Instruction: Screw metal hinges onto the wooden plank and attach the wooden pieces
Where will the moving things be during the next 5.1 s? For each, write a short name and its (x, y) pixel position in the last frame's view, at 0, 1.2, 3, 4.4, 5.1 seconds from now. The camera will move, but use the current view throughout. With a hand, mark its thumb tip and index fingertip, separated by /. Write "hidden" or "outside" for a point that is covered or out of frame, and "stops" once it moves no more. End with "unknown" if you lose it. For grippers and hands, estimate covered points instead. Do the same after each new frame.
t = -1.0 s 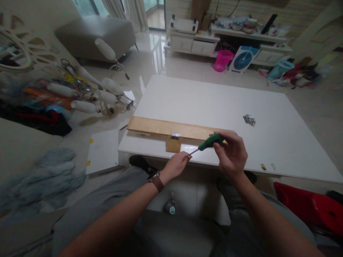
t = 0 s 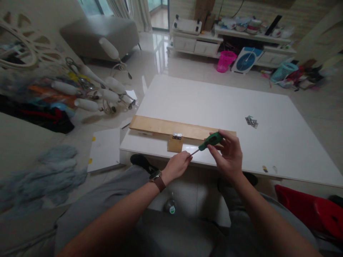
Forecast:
green-handled screwdriver: (207, 143) (234, 156) (184, 122) (179, 122) (178, 123)
right hand: (208, 148)/(218, 132) (231, 162)/(265, 146) (186, 126)/(191, 110) (185, 122)/(182, 107) (181, 125)/(181, 110)

